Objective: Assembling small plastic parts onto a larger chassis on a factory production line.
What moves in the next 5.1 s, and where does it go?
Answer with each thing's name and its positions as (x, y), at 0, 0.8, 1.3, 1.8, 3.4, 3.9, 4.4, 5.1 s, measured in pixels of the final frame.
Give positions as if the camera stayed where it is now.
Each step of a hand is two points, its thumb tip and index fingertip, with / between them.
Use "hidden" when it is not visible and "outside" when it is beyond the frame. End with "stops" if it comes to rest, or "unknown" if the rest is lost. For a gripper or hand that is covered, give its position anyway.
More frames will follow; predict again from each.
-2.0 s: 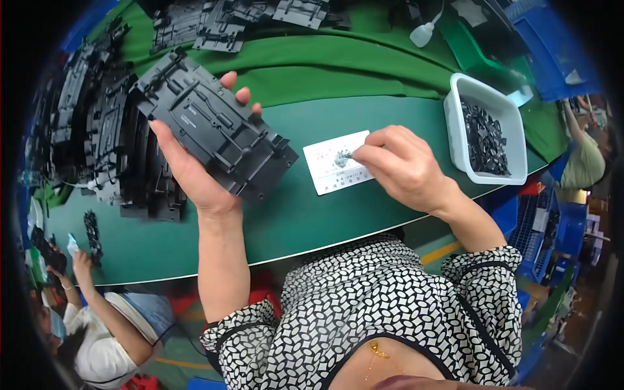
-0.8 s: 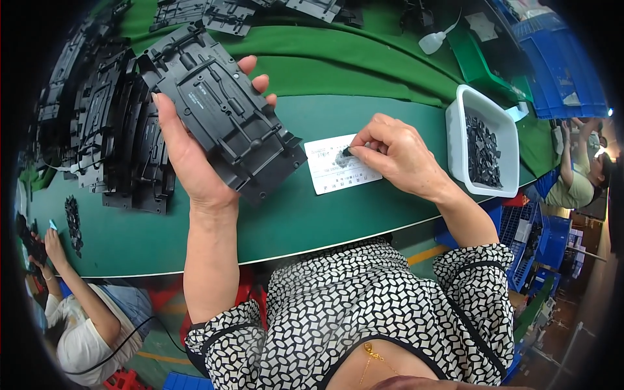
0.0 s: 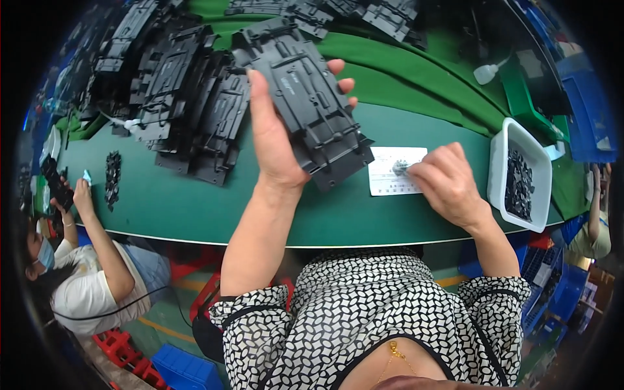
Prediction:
black plastic toy car chassis: (302, 97) (321, 96) (321, 99) hidden (298, 82) (243, 72) (184, 55) (185, 59)
small black plastic part: (405, 170) (337, 180) (337, 180) (332, 180) (331, 173) hidden hidden hidden
left hand: (247, 75)/(322, 58) (272, 73)/(345, 64) (276, 72)/(350, 65) unknown
right hand: (420, 176)/(419, 172) (366, 188)/(350, 179) (366, 186)/(349, 178) (364, 190)/(350, 179) (342, 170)/(344, 193) (393, 198)/(386, 208) (409, 210)/(400, 216) (411, 204)/(402, 209)

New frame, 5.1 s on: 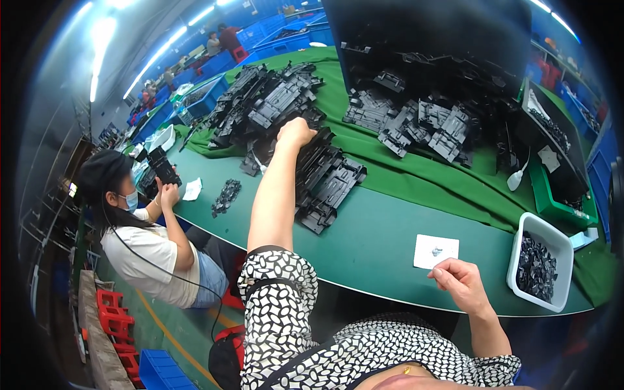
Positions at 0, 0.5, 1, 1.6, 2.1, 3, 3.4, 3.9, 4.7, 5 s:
black plastic toy car chassis: (312, 144) (311, 138) (300, 129) (300, 129) (300, 129) hidden hidden hidden hidden hidden
black plastic toy car chassis: (400, 129) (400, 129) (400, 129) (401, 126) (391, 128) (460, 228) (455, 202) (433, 197) (403, 194) (402, 194)
left hand: (317, 135)/(304, 131) (317, 122)/(307, 119) (391, 142)/(373, 127) (387, 135)/(377, 129) (368, 141)/(362, 136) (383, 242)/(387, 226) (361, 198)/(382, 187) (375, 169)/(423, 166) (359, 177)/(392, 169) (356, 177)/(394, 171)
right hand: (437, 272)/(432, 278) (441, 272)/(435, 276) (454, 242)/(446, 246) (454, 253)/(446, 256) (457, 250)/(450, 253) (498, 214)/(486, 210) (477, 234)/(470, 225) (463, 265)/(460, 251) (532, 267)/(534, 263) (518, 280)/(522, 276)

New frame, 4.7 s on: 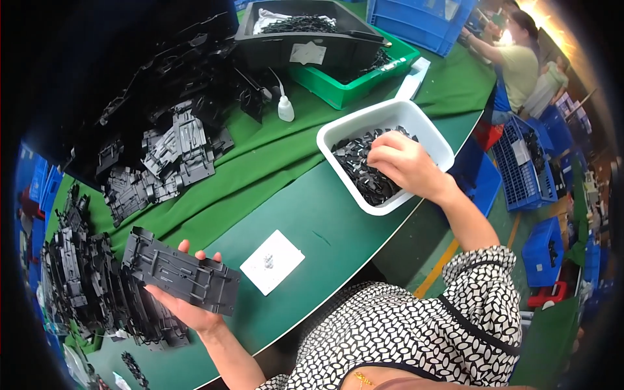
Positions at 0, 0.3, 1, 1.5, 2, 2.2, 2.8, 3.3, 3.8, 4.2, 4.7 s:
small black plastic part: hidden (364, 202) (284, 253) (280, 251) (276, 257) stops
left hand: (150, 288)/(163, 246) (149, 291)/(166, 246) (147, 286)/(166, 239) (148, 283)/(171, 236) (147, 282)/(169, 236) (148, 282)/(168, 235) (149, 280)/(174, 235) stops
right hand: (380, 166)/(378, 162) (373, 204)/(371, 206) (299, 248)/(288, 250) (292, 253)/(285, 248) (283, 249)/(272, 246) (280, 250)/(275, 247) (276, 250)/(276, 244) (289, 256)/(282, 255) (285, 252)/(282, 251) stops

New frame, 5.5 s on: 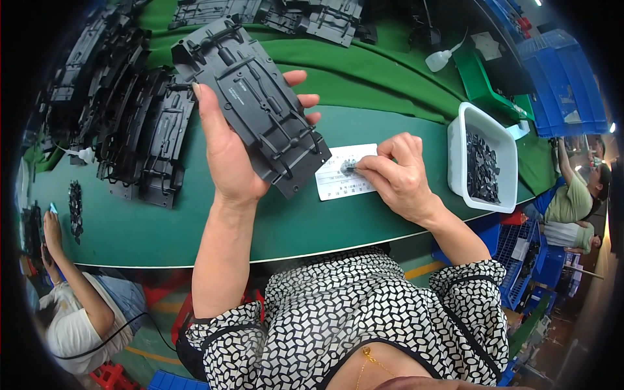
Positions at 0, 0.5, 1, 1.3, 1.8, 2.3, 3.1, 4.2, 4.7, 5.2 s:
black plastic toy car chassis: (253, 102) (257, 101) (263, 98) (263, 100) (265, 101) (268, 102) (265, 100) (232, 106) (247, 164) (247, 157)
small black plastic part: (351, 169) (359, 156) (338, 160) (336, 163) (333, 162) (336, 163) (338, 168) (342, 148) stops
left hand: (196, 89)/(279, 64) (193, 95)/(285, 65) (187, 102)/(298, 70) (194, 101)/(291, 65) unknown
right hand: (368, 171)/(366, 166) (381, 164)/(378, 157) (364, 175)/(356, 165) (363, 176)/(356, 169) (360, 176)/(354, 170) (360, 176)/(357, 172) (365, 181)/(358, 175) (367, 169)/(367, 158) (335, 167)/(329, 181) (333, 164)/(328, 179)

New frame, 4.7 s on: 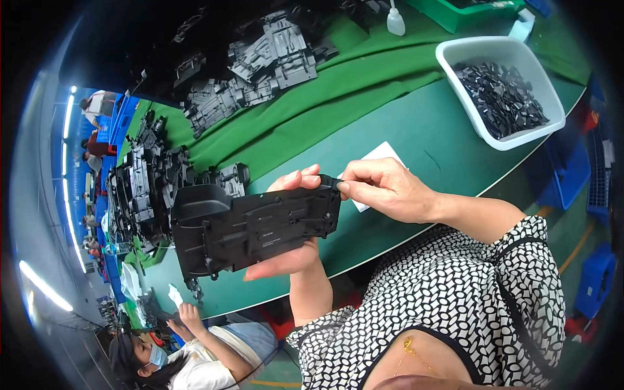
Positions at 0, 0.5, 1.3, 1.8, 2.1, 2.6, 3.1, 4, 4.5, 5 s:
black plastic toy car chassis: (258, 229) (257, 226) (252, 200) (272, 179) (273, 180) (272, 186) (279, 182) (280, 178) stops
small black plastic part: hidden hidden hidden hidden hidden (436, 117) (396, 142) (373, 175) (371, 172) (376, 178)
left hand: (242, 289)/(281, 177) (238, 284)/(281, 174) (218, 245)/(256, 161) (227, 200)/(251, 151) (233, 189)/(253, 150) (236, 190)/(251, 154) (239, 187)/(257, 150) (241, 184)/(260, 144) (240, 184)/(258, 145) (237, 183)/(263, 141)
right hand: (345, 189)/(350, 200) (341, 188)/(347, 199) (343, 194)/(347, 200) (484, 107)/(476, 94) (481, 97)/(482, 91) (449, 118)/(430, 105) (404, 144)/(391, 138) (381, 169)/(381, 163) (380, 166)/(376, 162) (395, 177)/(388, 177)

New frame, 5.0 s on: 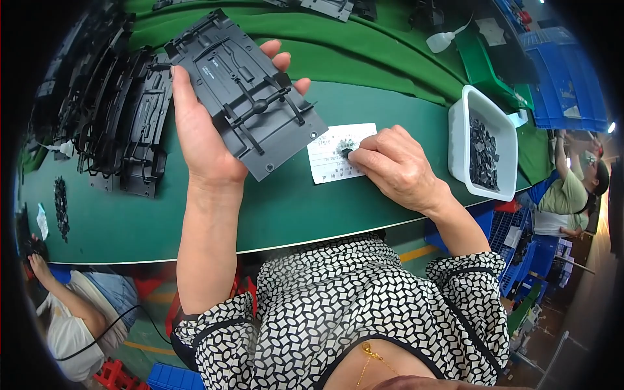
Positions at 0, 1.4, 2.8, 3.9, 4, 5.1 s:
black plastic toy car chassis: (245, 93) (247, 89) (266, 75) (241, 71) (236, 72) (237, 63)
small black plastic part: (346, 153) (349, 153) hidden (267, 165) (263, 164) (277, 163)
left hand: (181, 72)/(251, 38) (185, 72)/(254, 37) (195, 61)/(298, 41) (166, 72)/(287, 39) (161, 78)/(282, 37) (160, 100)/(278, 38)

